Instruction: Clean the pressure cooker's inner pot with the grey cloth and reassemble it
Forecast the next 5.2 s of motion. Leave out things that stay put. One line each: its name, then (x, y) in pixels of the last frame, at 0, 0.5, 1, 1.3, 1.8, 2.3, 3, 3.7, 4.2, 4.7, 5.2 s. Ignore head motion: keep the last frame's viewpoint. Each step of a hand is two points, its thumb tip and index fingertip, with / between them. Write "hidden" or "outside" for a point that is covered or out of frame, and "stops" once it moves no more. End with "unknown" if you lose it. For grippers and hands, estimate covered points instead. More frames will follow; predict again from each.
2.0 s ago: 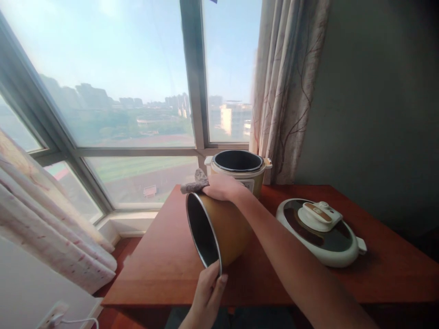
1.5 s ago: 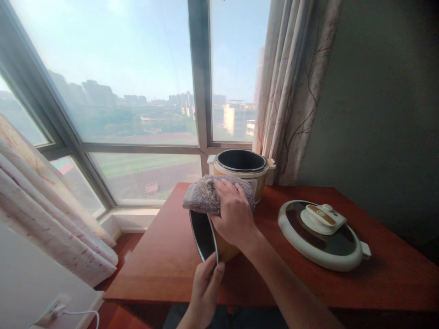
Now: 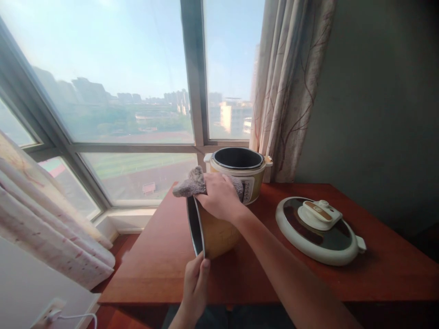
golden inner pot: (215, 229) (202, 253) (211, 226) (211, 217) (198, 225) (205, 224) (215, 224) (217, 235) (193, 193) (206, 240) (215, 231)
grey cloth: (195, 185) (206, 212) (197, 186) (192, 175) (201, 191) (210, 213) (196, 179) (203, 184) (215, 220) (208, 201) (196, 182)
left hand: (207, 261)/(213, 254) (205, 234)/(209, 225) (205, 242)/(212, 244) (206, 244)/(212, 250) (204, 234)/(210, 250) unknown
right hand: (196, 192)/(199, 182) (207, 241)/(201, 205) (196, 192)/(199, 180) (193, 181)/(199, 178) (198, 208)/(198, 186) (210, 238)/(206, 209) (196, 179)/(201, 181) (201, 189)/(207, 184) (213, 259)/(208, 225) (209, 218)/(207, 195) (196, 181)/(199, 184)

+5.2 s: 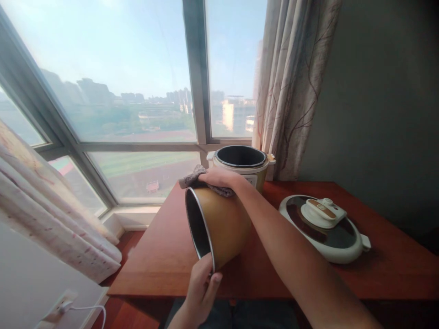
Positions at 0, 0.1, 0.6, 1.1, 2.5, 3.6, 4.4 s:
golden inner pot: (217, 227) (218, 226) (211, 231) (189, 190) hidden (217, 225) (218, 225)
grey cloth: (199, 179) (199, 179) (202, 185) (211, 212) (214, 220) (199, 179) (204, 177)
left hand: (221, 275)/(226, 272) (217, 274)/(221, 272) (205, 241)/(217, 247) (208, 226)/(210, 222) unknown
right hand: (198, 178)/(202, 181) (199, 178)/(202, 181) (199, 195)/(200, 181) (210, 241)/(206, 215) (211, 249)/(210, 224) (203, 182)/(206, 182) (205, 183)/(208, 180)

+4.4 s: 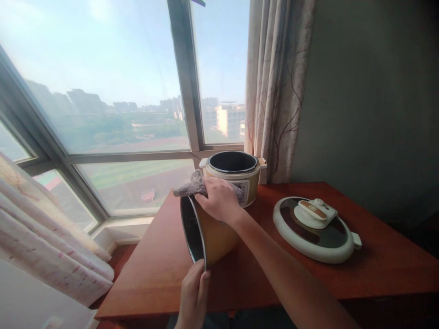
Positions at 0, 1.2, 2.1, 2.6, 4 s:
golden inner pot: (211, 234) (207, 255) (205, 240) (190, 197) (195, 231)
grey cloth: (195, 186) (201, 207) (197, 194) (207, 218) (203, 201)
left hand: (210, 270)/(215, 270) (203, 245)/(215, 254) (201, 248)/(210, 260) (202, 238)/(209, 246) (201, 236)/(210, 232)
right hand: (196, 192)/(200, 189) (199, 224)/(199, 200) (194, 206)/(195, 189) (205, 244)/(202, 220) (201, 224)/(203, 198)

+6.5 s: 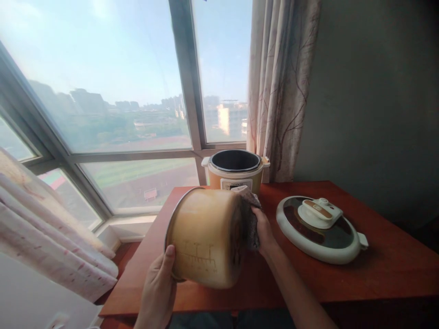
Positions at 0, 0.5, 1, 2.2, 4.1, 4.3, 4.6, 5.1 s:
golden inner pot: (209, 237) (188, 230) (205, 236) (180, 244) (168, 227) (168, 226) (173, 227) (199, 224)
grey cloth: (249, 210) (217, 224) (228, 192) (206, 209) hidden (236, 259) (239, 262) (217, 290)
left hand: (176, 248)/(184, 244) (178, 246)/(185, 244) (173, 241)/(178, 236) (170, 244)/(180, 233) (130, 243)/(141, 230) (131, 242)/(145, 233) (139, 241)/(153, 236) (176, 248)/(178, 269)
right hand: (251, 206)/(243, 204) (223, 263)/(211, 231) (231, 204)/(227, 186) (186, 245)/(181, 206) unknown

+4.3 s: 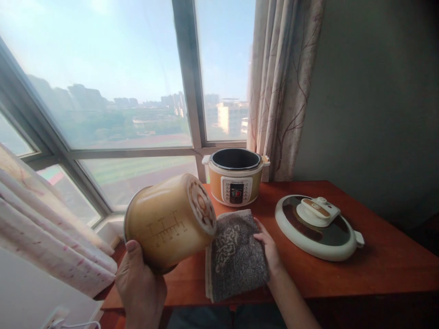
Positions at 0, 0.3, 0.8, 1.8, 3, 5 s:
golden inner pot: (170, 223) (175, 224) (202, 221) (247, 246) (246, 246) (237, 153)
left hand: (135, 238)/(148, 229) (142, 237)/(155, 232) (179, 244)/(180, 264) (217, 235)/(215, 222) (209, 221)/(204, 234) (217, 149)/(216, 148)
right hand: (255, 236)/(250, 224) (256, 238)/(256, 222) (264, 223)/(264, 211) (283, 222)/(282, 212) (286, 227)/(281, 218) (259, 149)/(259, 147)

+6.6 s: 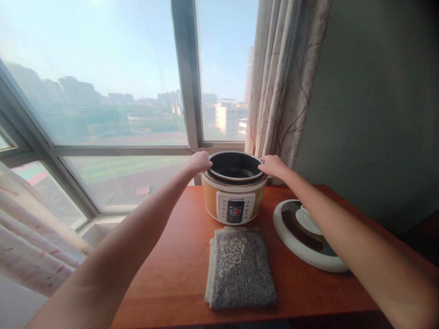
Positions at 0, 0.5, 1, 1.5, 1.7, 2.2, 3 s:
left hand: (208, 167)/(209, 168) (207, 169)/(207, 171) (207, 167)/(207, 168) (210, 163)/(207, 163) (202, 158)/(201, 160) (196, 166)/(200, 172) (197, 168)/(202, 172)
right hand: (260, 167)/(259, 165) (261, 169)/(259, 166) (261, 169)/(259, 166) (258, 166)/(259, 168) (271, 163)/(271, 161) (301, 204)/(304, 197) (306, 213)/(309, 208)

